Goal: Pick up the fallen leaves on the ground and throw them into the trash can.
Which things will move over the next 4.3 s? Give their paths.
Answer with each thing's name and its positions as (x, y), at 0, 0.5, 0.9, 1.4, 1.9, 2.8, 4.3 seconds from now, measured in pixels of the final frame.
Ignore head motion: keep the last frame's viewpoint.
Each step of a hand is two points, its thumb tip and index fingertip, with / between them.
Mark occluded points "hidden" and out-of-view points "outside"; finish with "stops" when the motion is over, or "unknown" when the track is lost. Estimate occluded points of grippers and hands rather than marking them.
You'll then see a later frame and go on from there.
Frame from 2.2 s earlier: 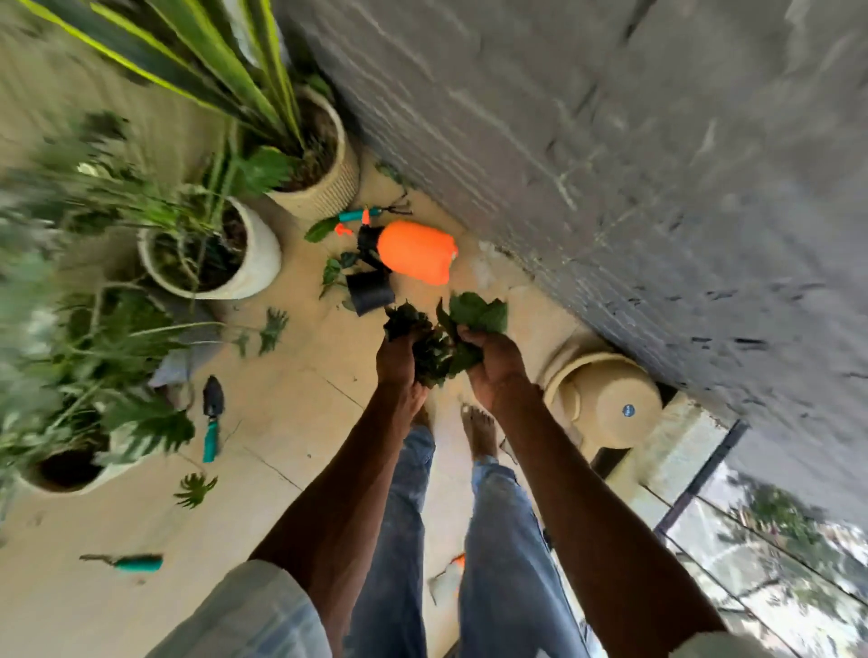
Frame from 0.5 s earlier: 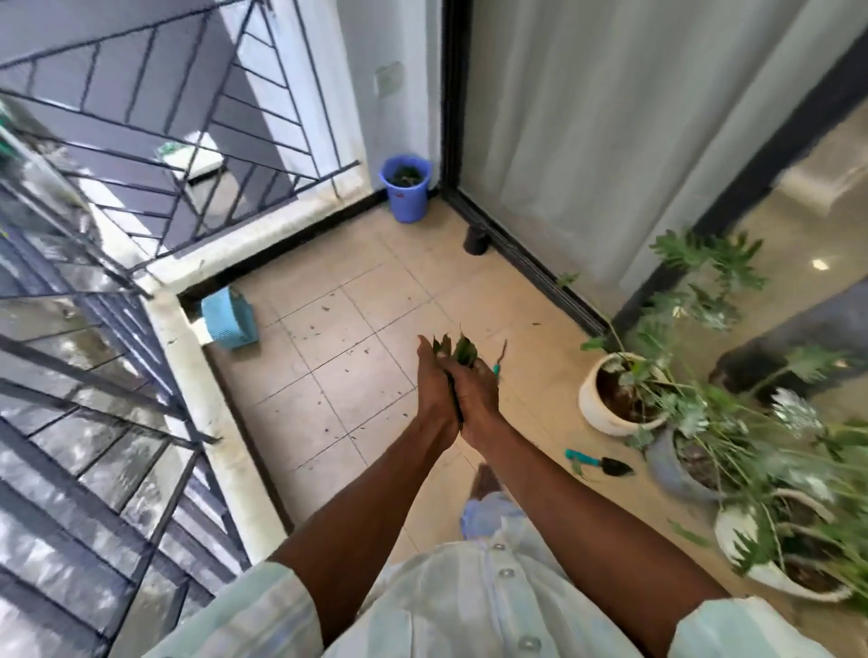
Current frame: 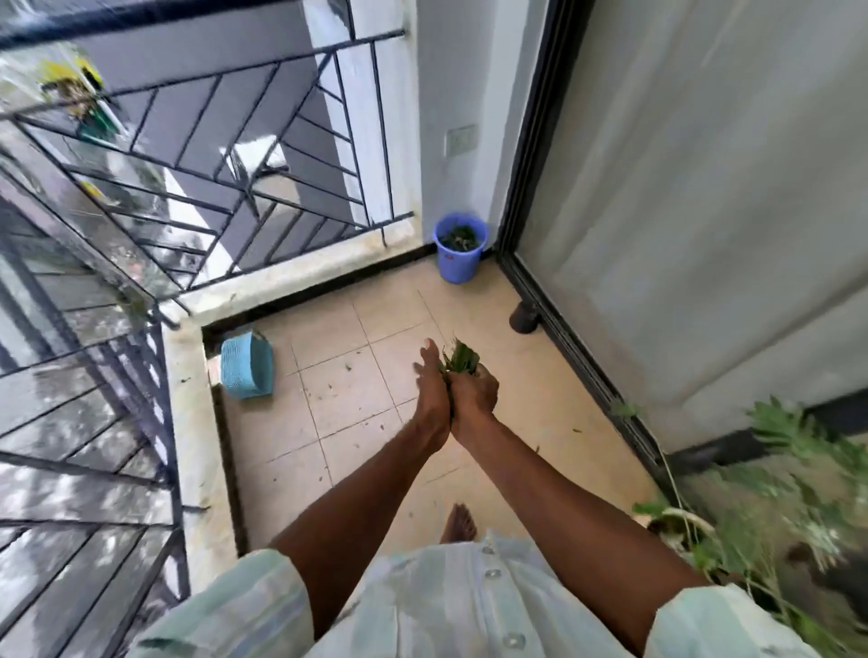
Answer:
large bunch of green leaves: (459, 384) (451, 243) (457, 172) (479, 144) (460, 203) (458, 134) hidden

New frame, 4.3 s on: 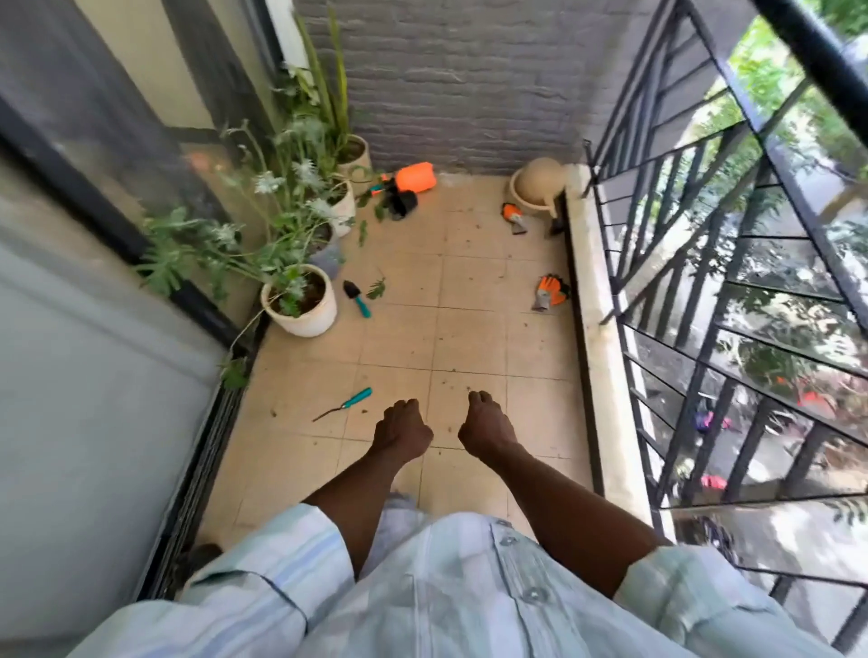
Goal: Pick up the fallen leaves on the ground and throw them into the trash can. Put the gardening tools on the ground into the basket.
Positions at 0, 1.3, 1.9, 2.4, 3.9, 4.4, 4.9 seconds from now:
left hand: (421, 428)/(413, 409) (453, 161)/(443, 161) (442, 105)/(432, 110) (410, 79)/(401, 87) (391, 212)/(388, 221) (392, 216)/(393, 217) (393, 219)/(390, 217)
right hand: (470, 427)/(473, 404) (494, 147)/(493, 142) (478, 91)/(477, 91) (437, 65)/(436, 70) (388, 188)/(385, 197) (398, 195)/(392, 201) (399, 201)/(399, 206)

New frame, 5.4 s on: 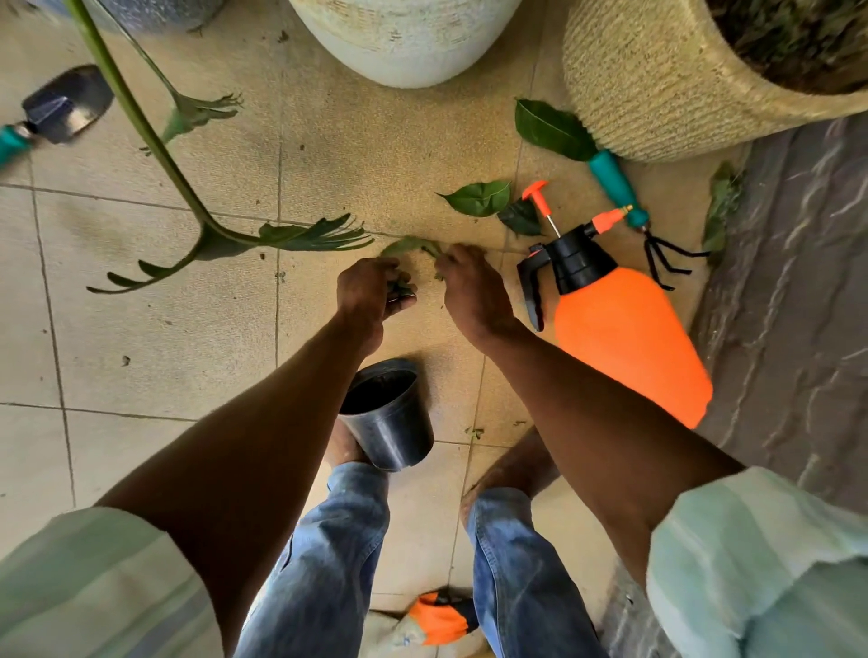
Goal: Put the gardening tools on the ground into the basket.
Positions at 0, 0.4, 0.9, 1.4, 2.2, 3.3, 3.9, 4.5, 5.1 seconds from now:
small bunch of fallen leaves: (431, 250) (473, 240) (462, 231) (453, 174) (531, 204) (590, 240) (645, 384) outside outside
left hand: (392, 279)/(402, 264) (396, 280)/(407, 265) (393, 271)/(400, 258) (404, 257)/(416, 241) (532, 173)/(537, 225) (595, 248)/(616, 230) (640, 393)/(640, 418) outside outside
right hand: (455, 272)/(443, 271) (508, 246)/(493, 242) (485, 241)/(472, 236) (488, 173)/(478, 160) (528, 219)/(547, 220) (713, 270)/(711, 270) (652, 443)/(676, 442) outside outside

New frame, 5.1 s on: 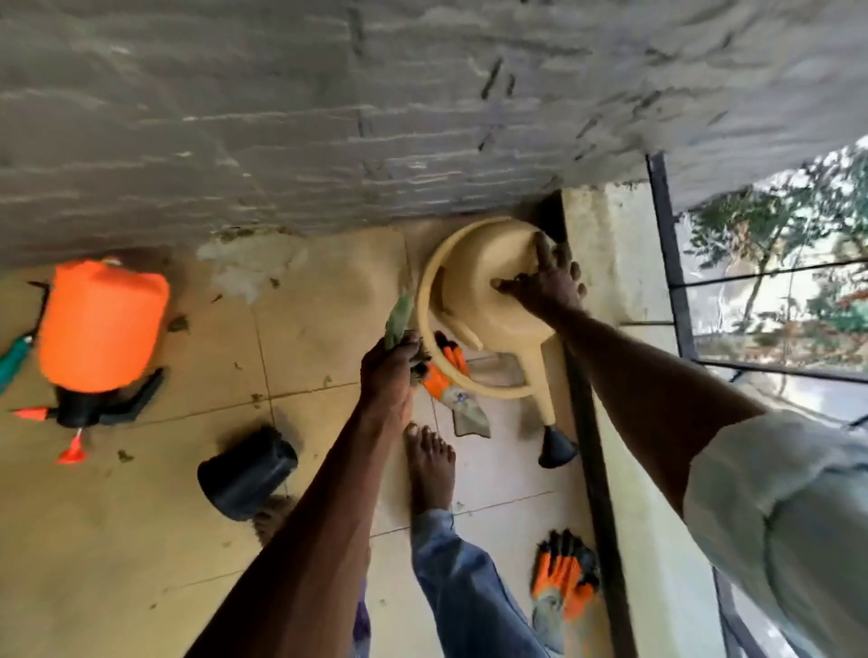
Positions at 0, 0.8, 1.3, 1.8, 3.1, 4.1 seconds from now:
small bunch of fallen leaves: (403, 332) (345, 396) hidden hidden hidden hidden
beige watering can: (498, 288) (443, 379) (439, 367) stops
left hand: (418, 346)/(420, 341) (374, 407)/(383, 415) unknown
right hand: (494, 282)/(539, 237) (441, 417)/(462, 374) unknown

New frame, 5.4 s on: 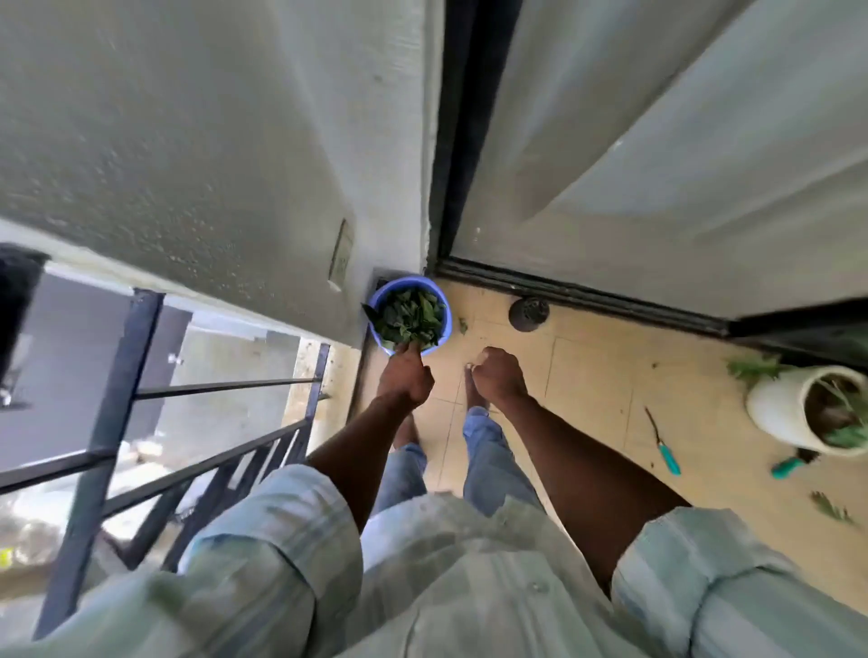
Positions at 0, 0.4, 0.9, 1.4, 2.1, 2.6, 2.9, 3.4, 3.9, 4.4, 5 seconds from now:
left hand: (422, 371)/(417, 348) (457, 437)/(464, 406) (640, 593)/(646, 561) outside outside outside outside outside outside outside outside
right hand: (480, 371)/(478, 369) (524, 456)/(528, 442) (686, 646)/(689, 629) outside outside outside outside outside outside outside outside

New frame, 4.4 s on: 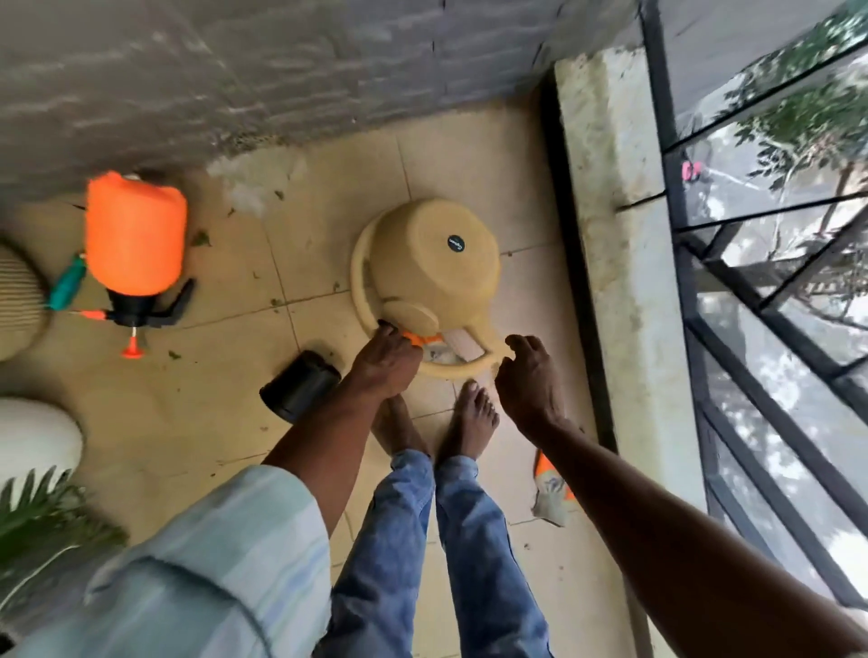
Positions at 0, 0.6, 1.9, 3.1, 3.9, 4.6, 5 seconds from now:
beige watering can: (431, 269) (191, 534) outside outside outside outside outside
left hand: (406, 371)/(405, 365) (198, 583)/(182, 532) outside outside outside outside outside
right hand: (505, 366)/(505, 344) outside/(439, 556) outside outside outside outside outside

